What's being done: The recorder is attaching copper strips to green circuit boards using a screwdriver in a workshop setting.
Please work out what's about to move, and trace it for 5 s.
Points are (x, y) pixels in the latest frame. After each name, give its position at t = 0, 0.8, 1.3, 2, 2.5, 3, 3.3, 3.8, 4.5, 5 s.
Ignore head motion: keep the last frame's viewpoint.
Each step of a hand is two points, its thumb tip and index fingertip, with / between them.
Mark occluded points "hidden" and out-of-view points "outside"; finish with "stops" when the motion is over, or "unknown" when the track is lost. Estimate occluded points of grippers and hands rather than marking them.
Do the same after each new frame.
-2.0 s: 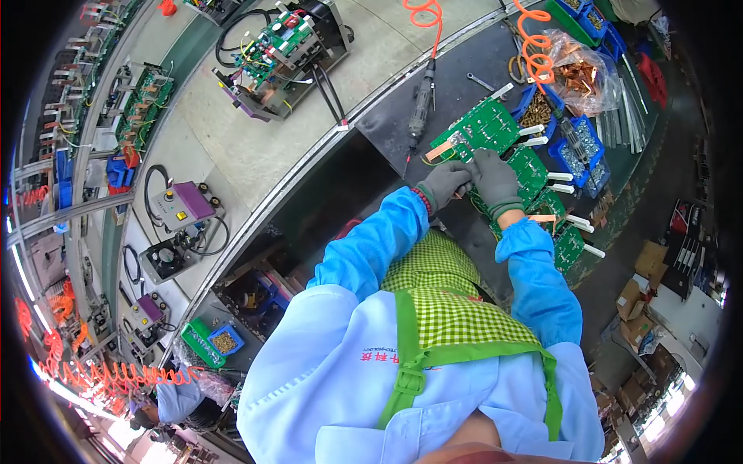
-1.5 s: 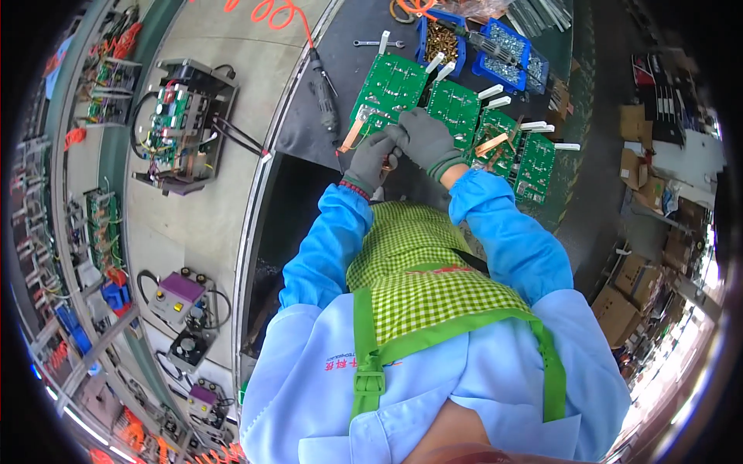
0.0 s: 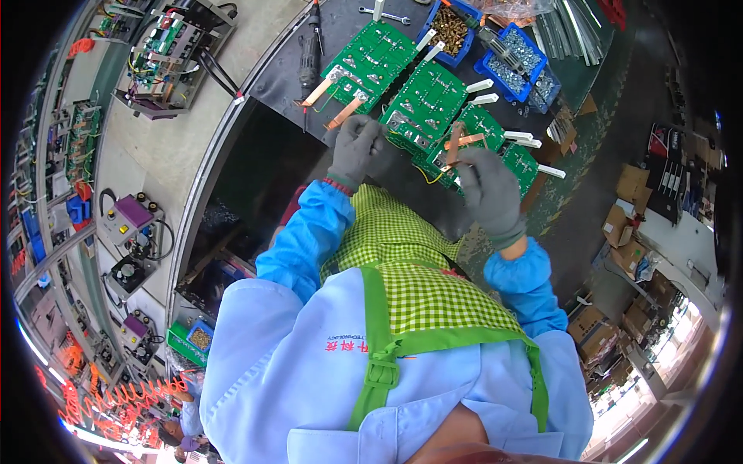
bent copper strip: (454, 143) (415, 149) (413, 139) (423, 133) (430, 134) (434, 142) (434, 145) (420, 151) (413, 151) (409, 154)
left hand: (379, 126)/(379, 118) (407, 131)/(413, 124) (416, 134)/(421, 126) (434, 121)/(432, 124) (441, 117)/(439, 125) (442, 126)/(442, 130) (440, 120)/(440, 126) (432, 130)/(430, 133) (421, 138)/(421, 142) (418, 141)/(419, 145)
right hand: (463, 166)/(466, 158) (426, 173)/(427, 165) (415, 163)/(418, 156) (598, 104)/(599, 97) (563, 86)/(563, 79) (565, 73)/(564, 71) (550, 59)/(543, 56) (550, 66)/(549, 62) (432, 138)/(426, 125) (438, 129)/(434, 113)

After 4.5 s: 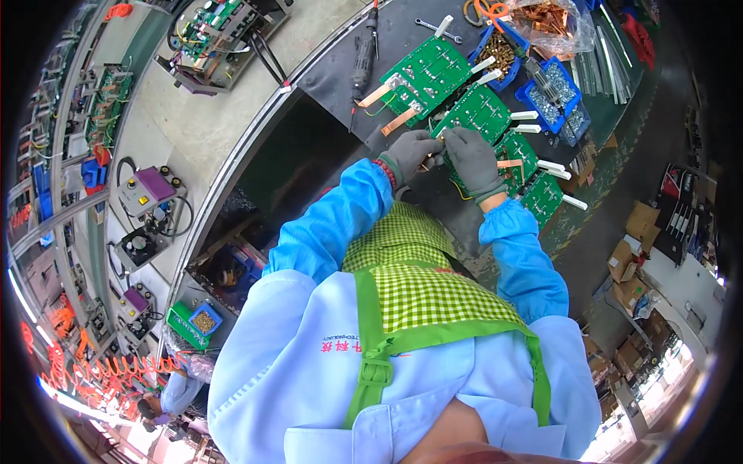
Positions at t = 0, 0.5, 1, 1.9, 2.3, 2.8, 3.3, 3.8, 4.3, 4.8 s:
bent copper strip: (432, 157) (426, 160) (426, 165) (420, 170) (423, 172) (420, 172) (428, 170) (421, 149) (427, 151) (439, 160)
bent copper strip: (510, 164) (510, 164) (510, 164) (510, 164) (510, 164) (510, 164) (510, 164) (506, 161) (502, 159) (539, 206)
left hand: (441, 146)/(441, 149) (438, 148)/(439, 152) (439, 146)/(440, 152) (434, 150)/(436, 155) (437, 153)/(443, 154) (436, 150)/(438, 155) (442, 151)/(444, 153) (437, 134)/(440, 136) (437, 138)/(441, 138) (465, 168)/(464, 179)
right hand: (452, 146)/(447, 134) (457, 139)/(456, 124) (444, 144)/(444, 136) (434, 143)/(439, 137) (433, 138)/(449, 142) (435, 142)/(445, 137) (457, 141)/(457, 133) (469, 148)/(480, 138) (518, 164)/(522, 150) (552, 210)/(555, 205)

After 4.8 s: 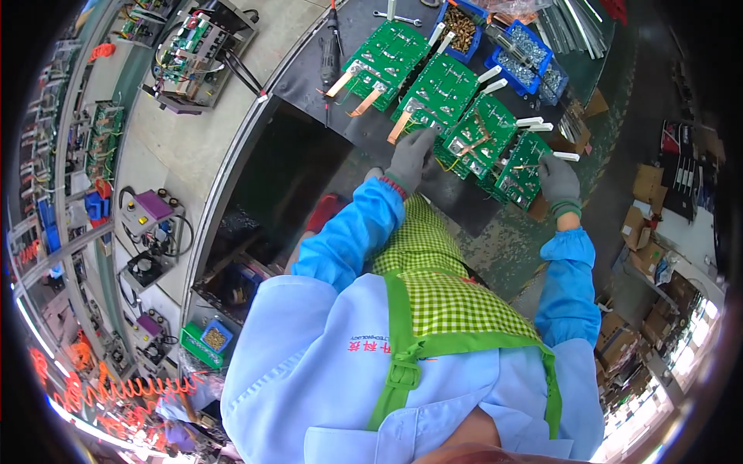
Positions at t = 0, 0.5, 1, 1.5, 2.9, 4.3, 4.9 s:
bent copper strip: (471, 146) (471, 146) (471, 146) (464, 147) (465, 137) (416, 139) (427, 131)
left hand: (431, 133)/(434, 145) (430, 122)/(433, 128) (428, 120)/(430, 125) (415, 116)/(419, 125) (418, 136)/(420, 135) (405, 129)/(413, 128) (429, 134)/(431, 126)
right hand: (543, 166)/(545, 160) (526, 162)/(534, 143) (485, 144)/(480, 133) (483, 141)/(475, 128) (479, 153)/(467, 153) (421, 143)/(410, 155) (428, 138)/(429, 151)

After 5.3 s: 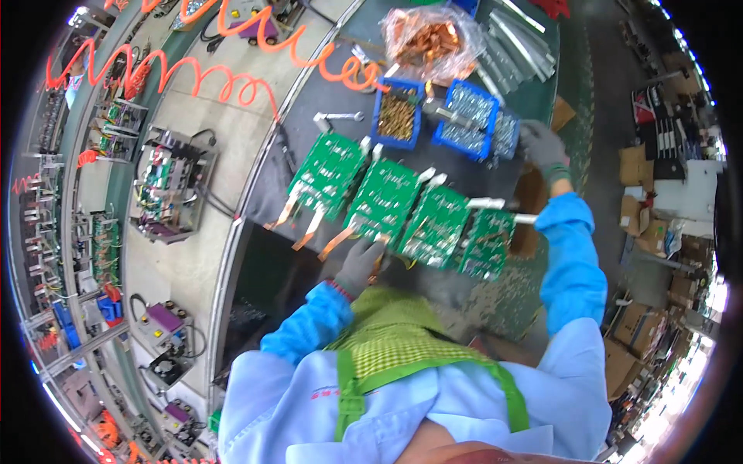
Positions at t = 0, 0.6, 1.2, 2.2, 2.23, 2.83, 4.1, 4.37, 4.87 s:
bent copper strip: (377, 262) (374, 270) (375, 274) (363, 288) (363, 291) (365, 289) (368, 280) (365, 283) (370, 290)
bent copper strip: (419, 243) (419, 243) (419, 243) hidden hidden (382, 229) (374, 243) stops
left hand: (382, 242)/(386, 248) (378, 250)/(385, 261) (380, 254)/(384, 263) (369, 273)/(374, 276) (369, 275)/(374, 277) (367, 273)/(372, 278) (369, 266)/(372, 271) (369, 274)/(371, 278) (373, 275)/(376, 277)
right hand: (524, 130)/(524, 124) (501, 128)/(501, 124) (477, 123)/(476, 124) (368, 270)/(369, 260) (366, 273)/(367, 262) (363, 269)/(364, 261) (369, 268)/(368, 259) (373, 268)/(371, 259) (371, 278)/(372, 269)

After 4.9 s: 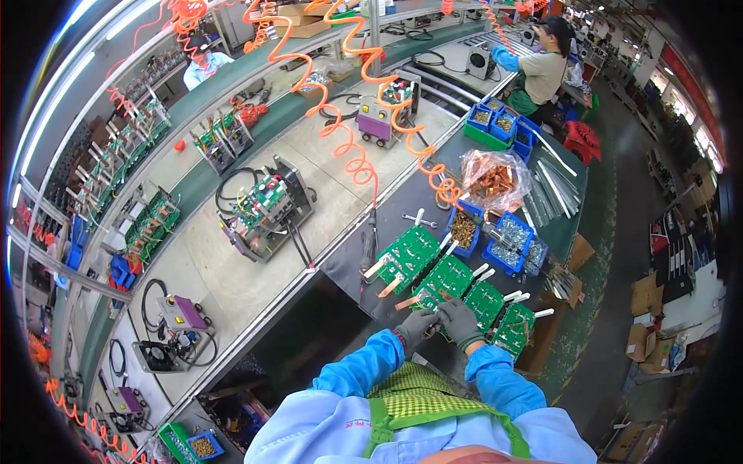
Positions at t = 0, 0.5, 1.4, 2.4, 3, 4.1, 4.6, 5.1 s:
bent copper strip: (446, 295) (446, 295) (446, 295) (446, 295) (446, 295) (446, 295) (446, 295) (457, 312)
left hand: (437, 317)/(438, 320) (434, 316)/(436, 318) (430, 339)/(432, 339) (434, 316)/(435, 321) (437, 310)/(438, 315) (435, 322)/(439, 324) (427, 314)/(430, 315) (423, 338)/(427, 336)
right hand: (439, 313)/(441, 307) (435, 311)/(438, 307) (438, 321)/(443, 310) (440, 317)/(440, 310) (444, 305)/(443, 300) (432, 316)/(441, 302) (429, 313)/(439, 313) (450, 292)/(454, 287)

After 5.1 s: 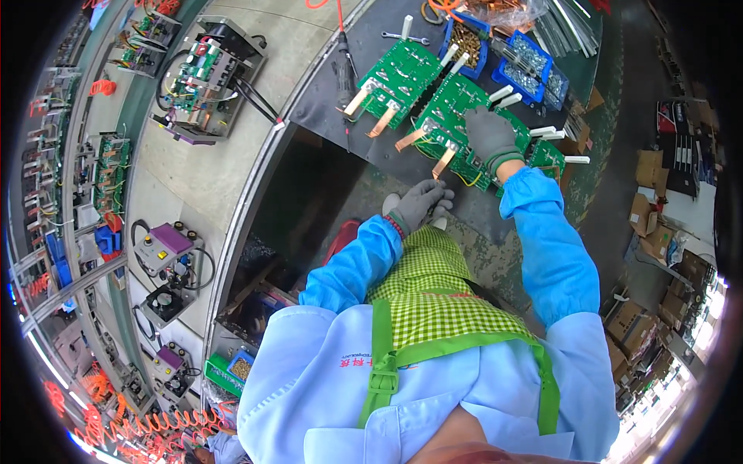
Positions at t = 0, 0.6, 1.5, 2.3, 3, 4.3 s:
bent copper strip: (478, 153) (500, 186) (480, 182) (491, 178) hidden (495, 189)
left hand: (439, 189)/(443, 185) (465, 163)/(470, 167) (482, 171)/(482, 177) (492, 160)/(492, 165) (487, 161)/(485, 168) (500, 168)/(498, 174)
right hand: (468, 126)/(472, 120) (501, 191)/(496, 193) (481, 190)/(473, 194) (563, 83)/(559, 79) (578, 59)/(578, 43) (572, 89)/(569, 83)

